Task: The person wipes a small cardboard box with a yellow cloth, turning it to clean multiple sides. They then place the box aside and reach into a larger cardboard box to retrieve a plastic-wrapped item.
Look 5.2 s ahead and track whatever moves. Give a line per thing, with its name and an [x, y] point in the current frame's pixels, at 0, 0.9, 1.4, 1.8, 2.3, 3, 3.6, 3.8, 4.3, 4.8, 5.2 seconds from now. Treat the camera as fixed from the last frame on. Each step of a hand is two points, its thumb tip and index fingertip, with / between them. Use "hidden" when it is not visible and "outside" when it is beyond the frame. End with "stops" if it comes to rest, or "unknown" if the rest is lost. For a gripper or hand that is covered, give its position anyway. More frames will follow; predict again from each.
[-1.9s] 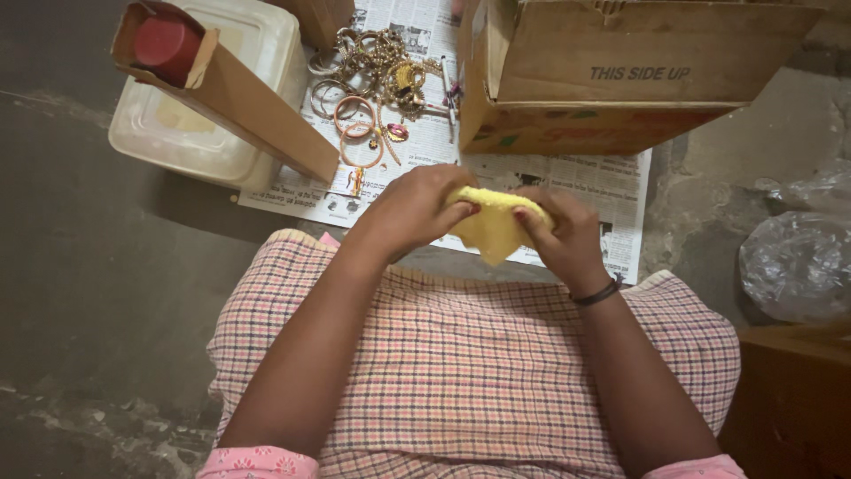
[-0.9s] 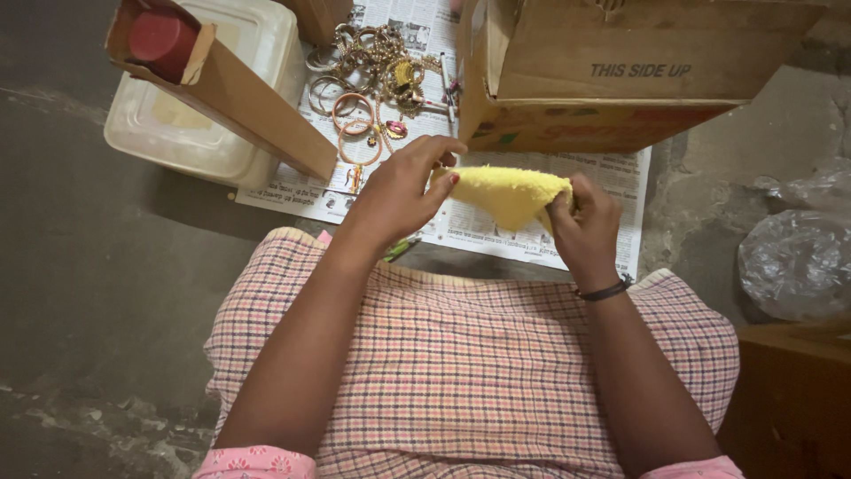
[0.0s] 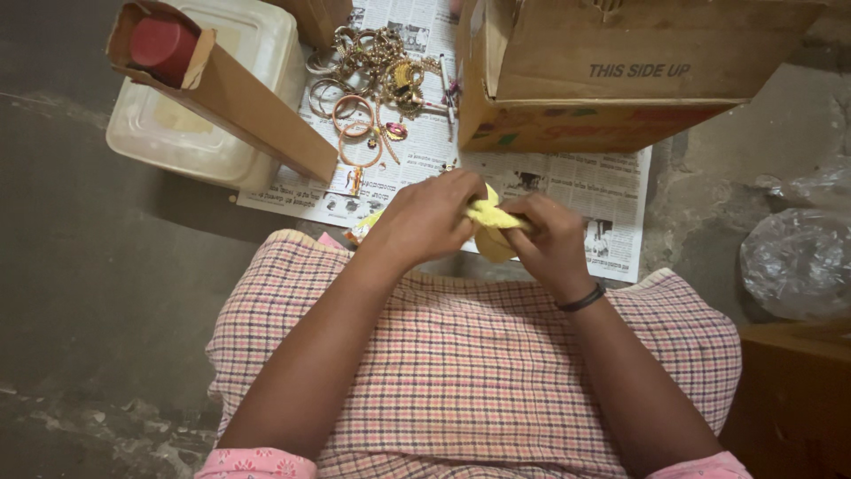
yellow cloth: [491, 222] [478, 192] [438, 172] [430, 178] [431, 179] [430, 177] [419, 188] [416, 180] [456, 199] [474, 173] [490, 163]
large cardboard box: [605, 75] [605, 75] [605, 75] [605, 75] [605, 75] [605, 75] [602, 55] [603, 37] [604, 39] [629, 10] [632, 11]
left hand: [471, 217]/[476, 197] [440, 142]/[431, 143] [423, 140]/[433, 128] [408, 136]/[427, 125] [408, 138]/[426, 123] [411, 139]/[428, 123] [396, 137]/[410, 121] [396, 127]/[410, 112] [462, 123]/[474, 100] [509, 114]/[499, 59] [506, 122]/[510, 63]
right hand: [507, 223]/[506, 208] [523, 197]/[518, 192] [526, 193]/[519, 190] [524, 195]/[520, 190] [522, 196]/[516, 191] [551, 126]/[556, 107] [557, 41]/[593, 6] [563, 113]/[589, 71] [524, 187]/[532, 159] [507, 201]/[518, 164] [505, 217]/[520, 169]

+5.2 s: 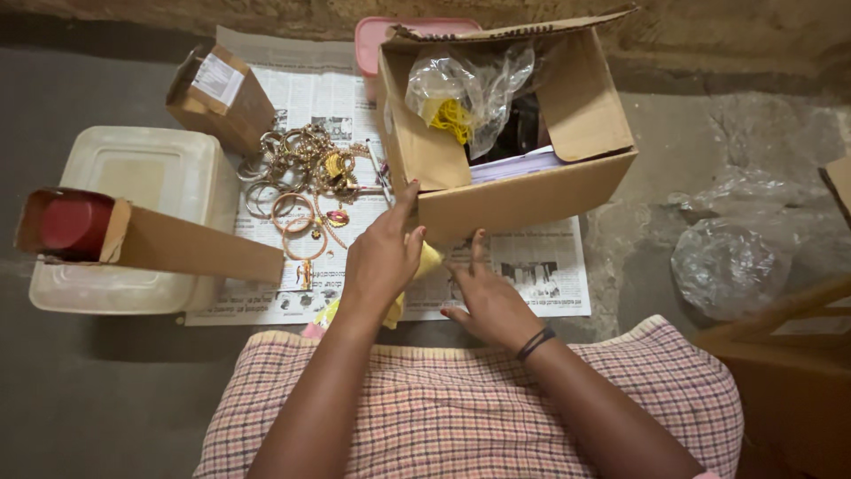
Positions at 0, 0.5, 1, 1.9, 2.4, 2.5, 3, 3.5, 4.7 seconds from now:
yellow cloth: [415, 273] [428, 280] [430, 287] [430, 289] [416, 288] [421, 283] [427, 320] [410, 298] [421, 353]
large cardboard box: [503, 136] [499, 138] [504, 150] [495, 146] [483, 131] stops
clear plastic bag with phones: [471, 96] [471, 96] [470, 90] [600, 83] [655, 215] [619, 222] [534, 192] [459, 180] [478, 218]
left hand: [422, 231]/[413, 181] [429, 244]/[409, 180] [437, 251]/[414, 185] [437, 253]/[412, 185] [432, 211]/[433, 204] [424, 204]/[435, 213] [390, 201]/[442, 196] [386, 211]/[389, 168] [446, 266]/[459, 228]
right hand: [445, 313]/[450, 262] [463, 287]/[467, 243] [482, 112]/[496, 102] outside outside outside outside [786, 71]/outside [517, 290]/[495, 201]

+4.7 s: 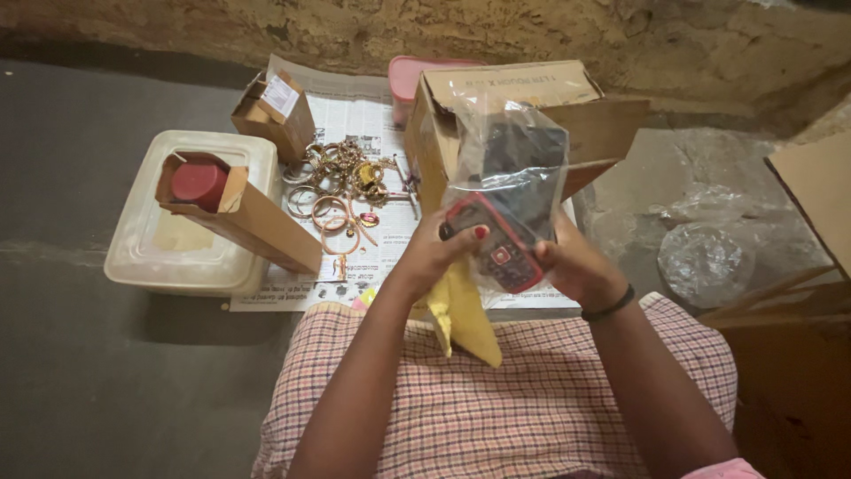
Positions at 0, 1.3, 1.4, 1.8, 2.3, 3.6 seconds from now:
yellow cloth: [460, 314] [452, 290] [441, 282] [421, 277] [426, 278] [420, 269]
large cardboard box: [505, 136] [505, 136] [505, 136] [505, 136] [505, 136] [523, 155]
clear plastic bag with phones: [509, 197] [655, 203] [693, 184] [682, 185] [645, 203] [635, 156]
left hand: [485, 233]/[489, 211] [431, 192]/[422, 175] [427, 196]/[418, 179] [422, 213]/[411, 195] [418, 222]/[405, 200] [420, 209]/[416, 194]
right hand: [546, 245]/[519, 190] [695, 225]/[671, 191] [729, 205]/[709, 179] [711, 197]/[690, 180] [665, 203]/[652, 198] [599, 226]/[606, 220]

